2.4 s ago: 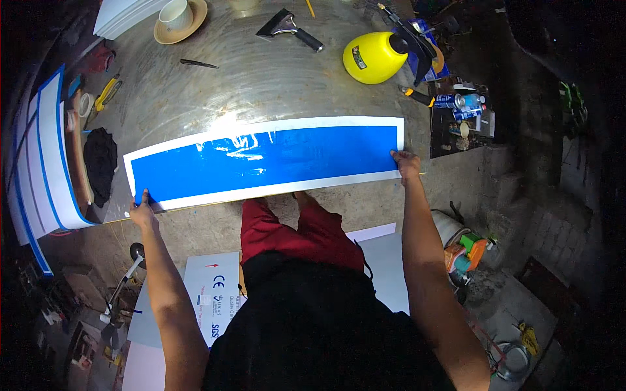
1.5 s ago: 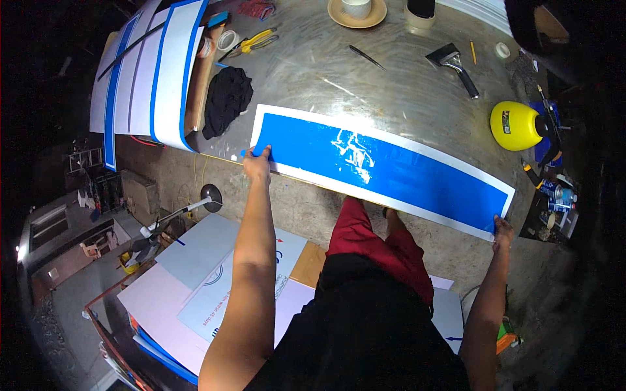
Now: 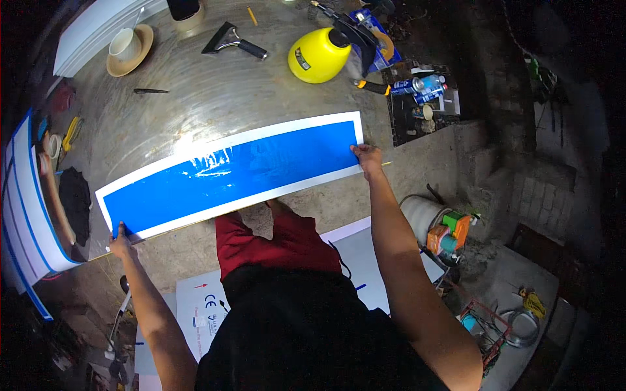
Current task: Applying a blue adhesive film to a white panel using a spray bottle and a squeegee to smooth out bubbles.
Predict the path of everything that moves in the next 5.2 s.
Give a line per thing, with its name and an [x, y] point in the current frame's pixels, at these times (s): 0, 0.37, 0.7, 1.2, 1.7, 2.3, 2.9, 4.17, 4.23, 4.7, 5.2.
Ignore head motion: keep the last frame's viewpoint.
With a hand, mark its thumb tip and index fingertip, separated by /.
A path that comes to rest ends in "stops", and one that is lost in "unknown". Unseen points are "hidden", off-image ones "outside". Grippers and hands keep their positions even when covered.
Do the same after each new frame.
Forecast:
right hand: [350, 146]/[356, 148] [350, 147]/[354, 149] [350, 147]/[354, 148] [350, 146]/[354, 148] [349, 146]/[354, 148] [356, 144]/[360, 147] [352, 145]/[356, 146] [366, 137]/[368, 139] [364, 139]/[366, 141] [356, 142]/[359, 144] [356, 143]/[359, 144]

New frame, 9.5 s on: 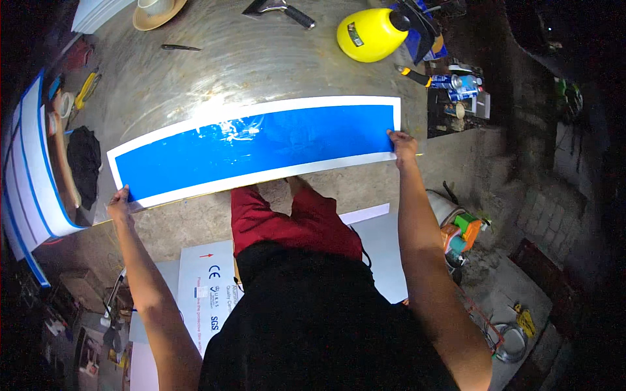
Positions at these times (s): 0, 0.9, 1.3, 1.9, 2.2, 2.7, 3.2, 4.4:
left hand: [125, 187]/[124, 189] [124, 187]/[123, 190] [125, 187]/[124, 190] [128, 188]/[126, 192] [128, 185]/[127, 189] [130, 185]/[129, 189] [117, 206]/[117, 211] [156, 200]/[138, 191]

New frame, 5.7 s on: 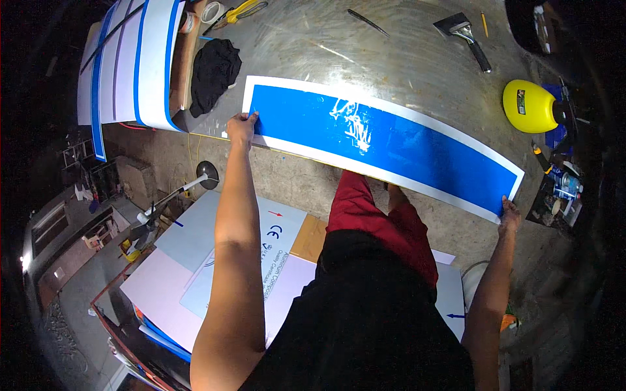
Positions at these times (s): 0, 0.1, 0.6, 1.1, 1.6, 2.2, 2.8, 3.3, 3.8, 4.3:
left hand: [257, 113]/[252, 119] [258, 114]/[253, 120] [259, 112]/[255, 118] [258, 113]/[250, 117] [256, 113]/[250, 118] [251, 113]/[245, 117] [243, 114]/[239, 118] [243, 112]/[241, 115] [239, 114]/[230, 116] [394, 178]/[409, 159]
right hand: [505, 195]/[504, 200] [504, 196]/[504, 201] [505, 197]/[505, 200] [504, 197]/[504, 201] [504, 196]/[504, 198] [501, 194]/[501, 196] [498, 194]/[498, 197] [498, 195]/[498, 200] [497, 191]/[498, 196] [453, 184]/[460, 171]

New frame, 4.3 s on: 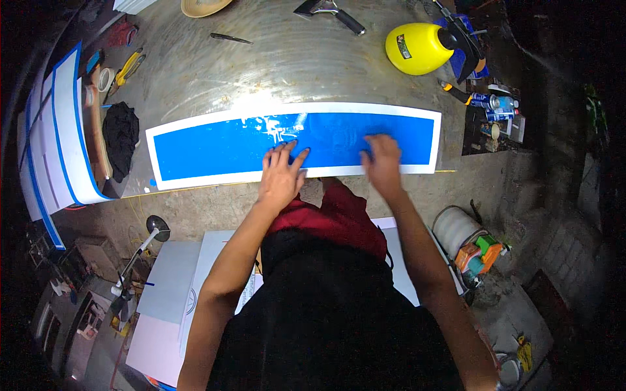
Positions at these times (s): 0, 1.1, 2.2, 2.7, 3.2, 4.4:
blue adhesive film: [293, 141] [298, 136] [306, 132] stops
left hand: [303, 172]/[308, 149] [253, 172]/[253, 153] [220, 193]/[213, 180] [290, 179]/[294, 155] [315, 171]/[319, 143] unknown
right hand: [365, 154]/[368, 139] [393, 151]/[395, 136] [429, 176]/[425, 159] [421, 156]/[427, 149] [415, 152]/[423, 153] [416, 150]/[418, 150]

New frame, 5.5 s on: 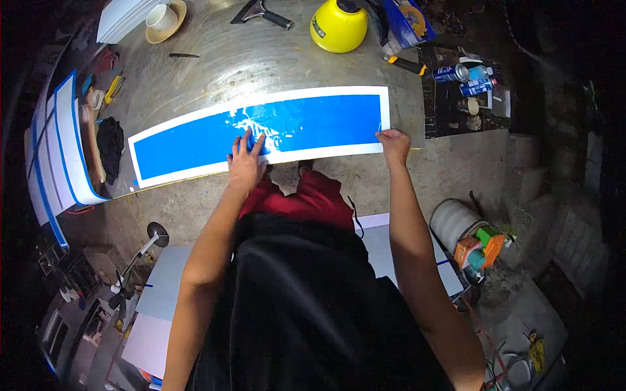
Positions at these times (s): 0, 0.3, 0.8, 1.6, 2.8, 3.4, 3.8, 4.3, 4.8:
blue adhesive film: [260, 130] [260, 131] [259, 131] [253, 130] [234, 135] stops
black-handled squeegee: [261, 13] [261, 13] [261, 13] [261, 13] [261, 13] [261, 13] [270, 14] [209, 114] [199, 137]
left hand: [262, 165]/[264, 135] [263, 165]/[264, 135] [261, 165]/[263, 135] [222, 160]/[209, 141] [173, 173]/[155, 164] [177, 205]/[165, 194] [219, 233]/[203, 223] [203, 175]/[189, 157] [206, 170]/[194, 153]
right hand: [377, 134]/[380, 135] [377, 133]/[380, 134] [376, 133]/[380, 135] [392, 130]/[397, 131] [356, 110]/[364, 105] [281, 43]/[284, 31] [279, 24]/[279, 9] [236, 107]/[221, 99] [222, 128]/[210, 126]

